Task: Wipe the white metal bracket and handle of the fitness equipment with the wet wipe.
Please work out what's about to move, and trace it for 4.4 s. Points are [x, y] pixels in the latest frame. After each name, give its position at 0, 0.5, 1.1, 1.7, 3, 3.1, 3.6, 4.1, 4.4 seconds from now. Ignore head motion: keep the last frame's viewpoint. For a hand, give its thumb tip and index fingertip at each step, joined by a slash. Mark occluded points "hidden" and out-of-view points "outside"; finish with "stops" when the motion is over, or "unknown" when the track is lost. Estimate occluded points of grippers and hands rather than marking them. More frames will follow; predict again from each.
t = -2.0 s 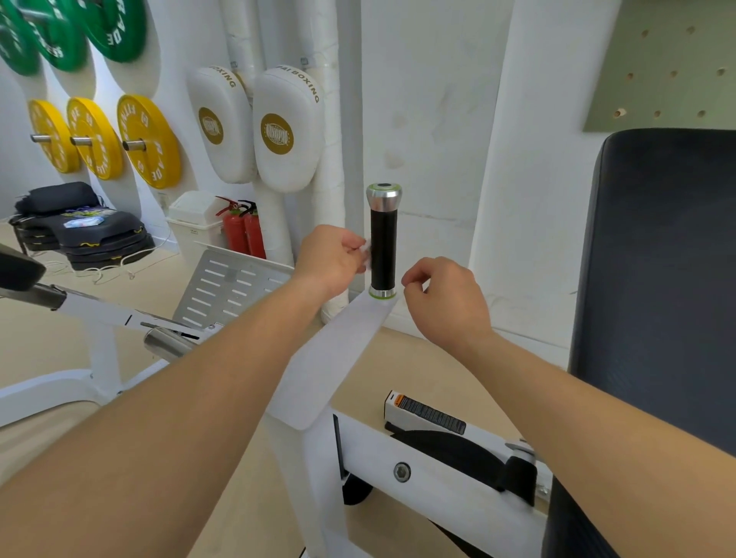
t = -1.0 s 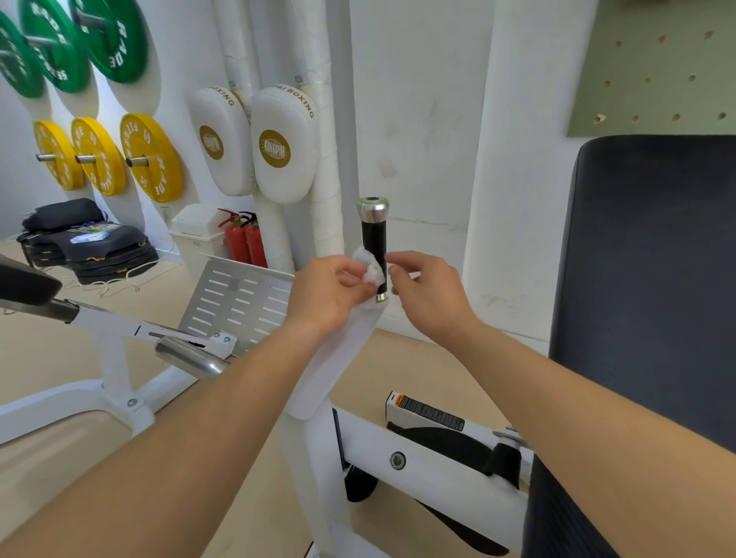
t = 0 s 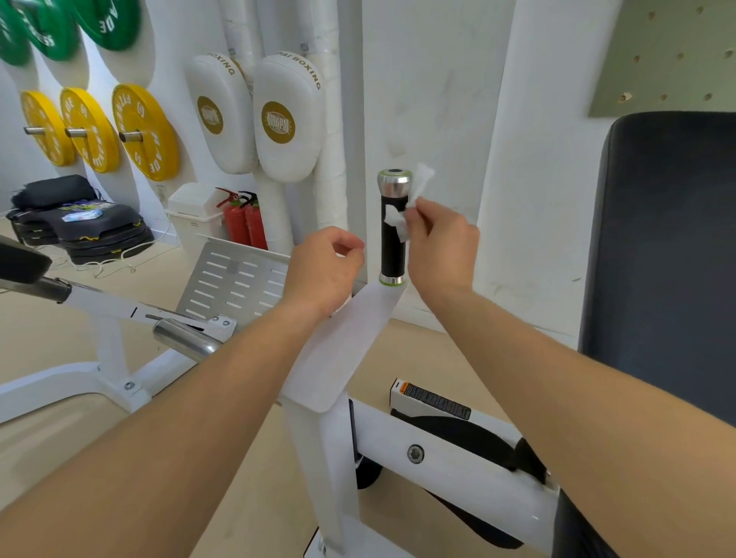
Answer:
white wet wipe: [407, 207] [438, 317] [499, 488] [333, 503] [324, 429] [323, 428] [314, 418] [311, 414] [317, 415]
left hand: [354, 247]/[362, 243] [393, 322]/[407, 310] [453, 485]/[442, 496] [302, 492]/[302, 483] [293, 426]/[302, 462] [296, 423]/[309, 448] [288, 412]/[306, 401] [281, 409]/[275, 388] [292, 408]/[302, 391]
right hand: [419, 214]/[417, 238] [458, 330]/[445, 317] [574, 493]/[560, 500] [352, 513]/[342, 516] [347, 418]/[337, 407] [343, 420]/[327, 412] [339, 396]/[324, 381] [333, 402]/[328, 380] [338, 415]/[352, 378]

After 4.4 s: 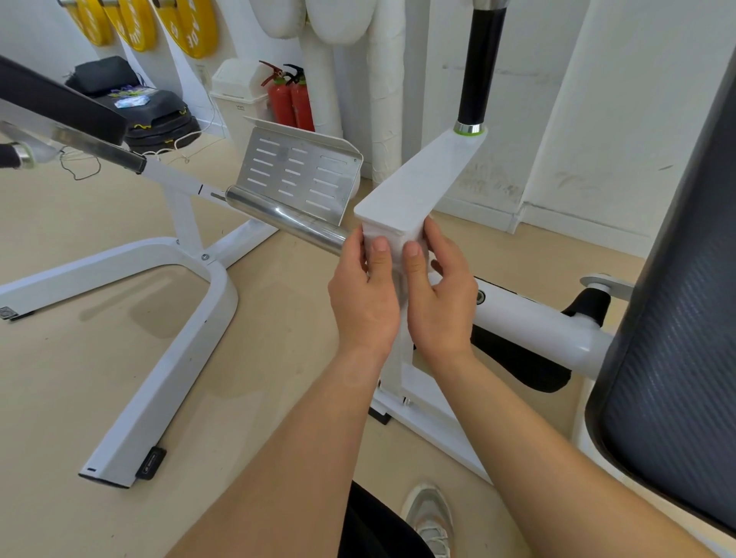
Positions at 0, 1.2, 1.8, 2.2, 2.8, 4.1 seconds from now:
white wet wipe: [394, 246] [388, 272] [389, 276] [390, 305] [397, 336] [392, 377]
left hand: [374, 236]/[380, 227] [373, 251]/[386, 263] [373, 261]/[388, 269] [374, 288]/[388, 293] [376, 327]/[383, 340] [382, 368]/[393, 369]
right hand: [415, 244]/[427, 218] [398, 275]/[434, 241] [398, 279]/[434, 245] [397, 305]/[434, 277] [394, 341]/[422, 321] [397, 378]/[424, 358]

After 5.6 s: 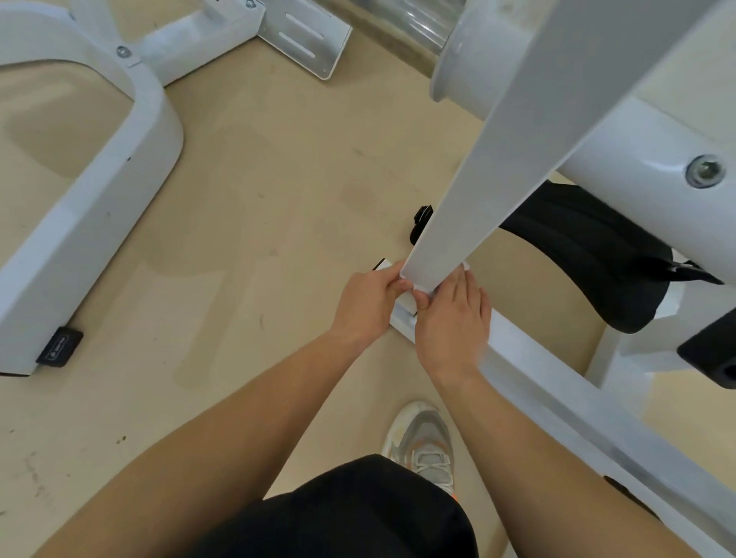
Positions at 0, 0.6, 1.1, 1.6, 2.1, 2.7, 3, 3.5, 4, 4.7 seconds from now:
white wet wipe: [416, 286] [414, 313] [408, 320] [411, 318] [412, 311] [449, 304] [489, 300] [470, 305] [457, 291] [462, 303]
left hand: [400, 278]/[408, 292] [399, 306]/[403, 299] [407, 317]/[404, 308] [393, 296]/[392, 295] [399, 301]/[399, 296] [450, 294]/[446, 290] [479, 306]/[472, 302] [456, 327]/[462, 316] [435, 345]/[437, 302] [438, 344]/[442, 299]
right hand: [421, 287]/[458, 268] [423, 310]/[416, 308] [419, 325]/[403, 305] [434, 328]/[419, 322] [431, 326]/[412, 324] [451, 300]/[446, 287] [489, 313]/[484, 304] [502, 322]/[492, 307] [445, 357]/[452, 295] [465, 357]/[463, 293]

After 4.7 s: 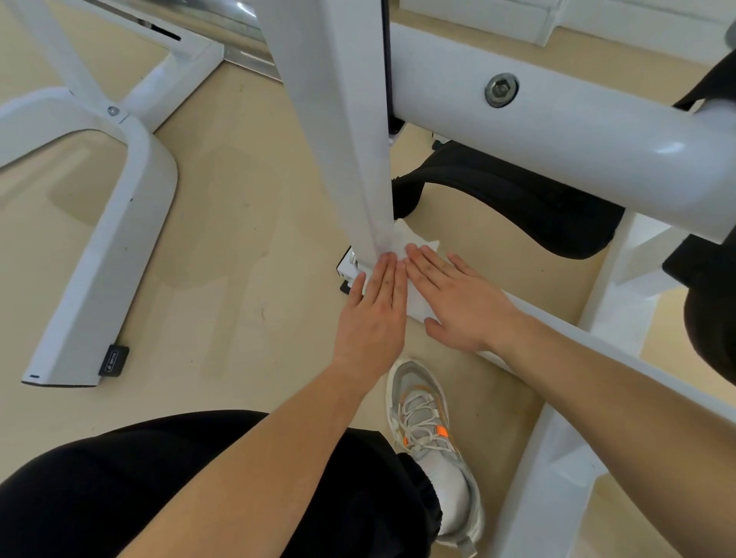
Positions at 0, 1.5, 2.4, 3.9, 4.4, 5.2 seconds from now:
white wet wipe: [409, 262] [502, 298] outside [538, 334] [648, 383] outside
left hand: [392, 304]/[392, 263] [454, 348]/[484, 298] [658, 465]/[715, 416] [492, 365]/[519, 308] [593, 405]/[638, 361] outside
right hand: [423, 312]/[409, 253] [484, 373]/[501, 307] [693, 491]/outside [540, 386]/[547, 318] [638, 446]/[667, 380] outside

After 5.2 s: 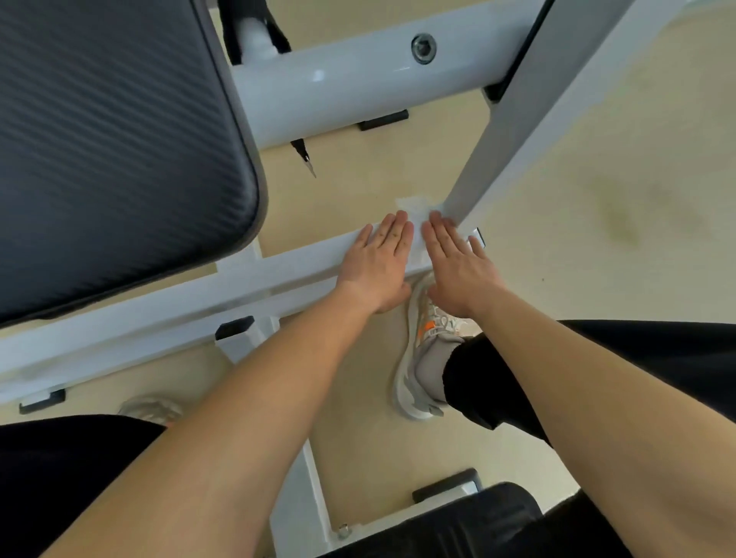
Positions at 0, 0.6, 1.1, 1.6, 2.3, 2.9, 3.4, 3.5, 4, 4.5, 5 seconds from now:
white wet wipe: [417, 224] [387, 231] [383, 233] [370, 250] [380, 53] [295, 41] [296, 25] [359, 14] [351, 124] [344, 77] [369, 73]
left hand: [410, 278]/[405, 218] [372, 289]/[374, 229] [365, 273]/[365, 233] [360, 250]/[360, 249] [341, 26]/[354, 21] outside outside outside outside [255, 5]/[262, 23] [306, 74]/[310, 72]
right hand: [433, 282]/[431, 220] [402, 285]/[398, 226] [397, 264]/[394, 229] [387, 248]/[373, 232] [428, 42]/[403, 26] [328, 168]/[283, 69] [362, 159]/[309, 44] [410, 157]/[371, 34] [384, 209]/[318, 124] [397, 173]/[360, 59] [418, 127]/[401, 21]

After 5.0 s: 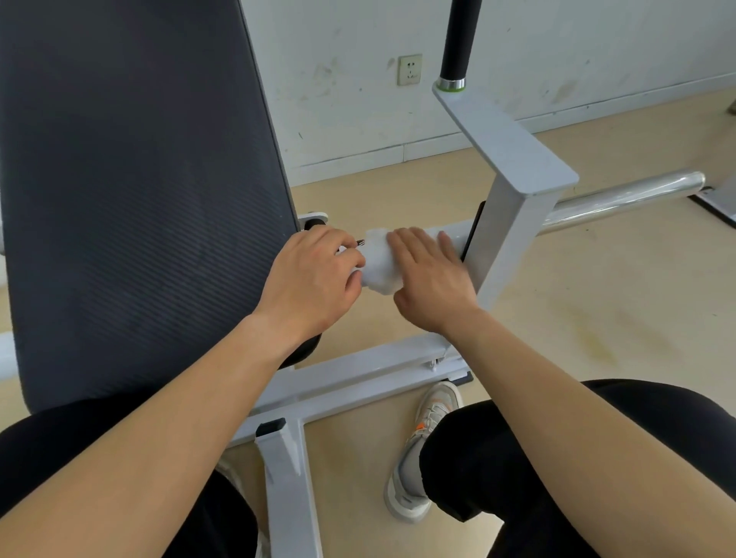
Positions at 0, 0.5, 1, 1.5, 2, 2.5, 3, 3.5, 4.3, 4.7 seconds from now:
white wet wipe: [381, 260] [414, 247] [422, 254] [422, 253] [410, 251] [415, 252] [416, 245] [404, 251] [436, 211] [531, 183]
left hand: [348, 269]/[350, 266] [395, 256]/[410, 229] [426, 237]/[433, 221] [419, 260]/[422, 222] [389, 266]/[408, 236] [422, 250]/[415, 228] [404, 276]/[398, 242] [400, 265]/[382, 246] [449, 189]/[444, 165] [489, 154]/[515, 154]
right hand: [409, 288]/[398, 237] [428, 294]/[423, 240] [415, 313]/[444, 254] [404, 323]/[428, 265] [413, 307]/[423, 257] [409, 310]/[435, 255] [409, 323]/[413, 267] [416, 317]/[416, 257] [486, 193]/[471, 180] [602, 145]/[564, 142]

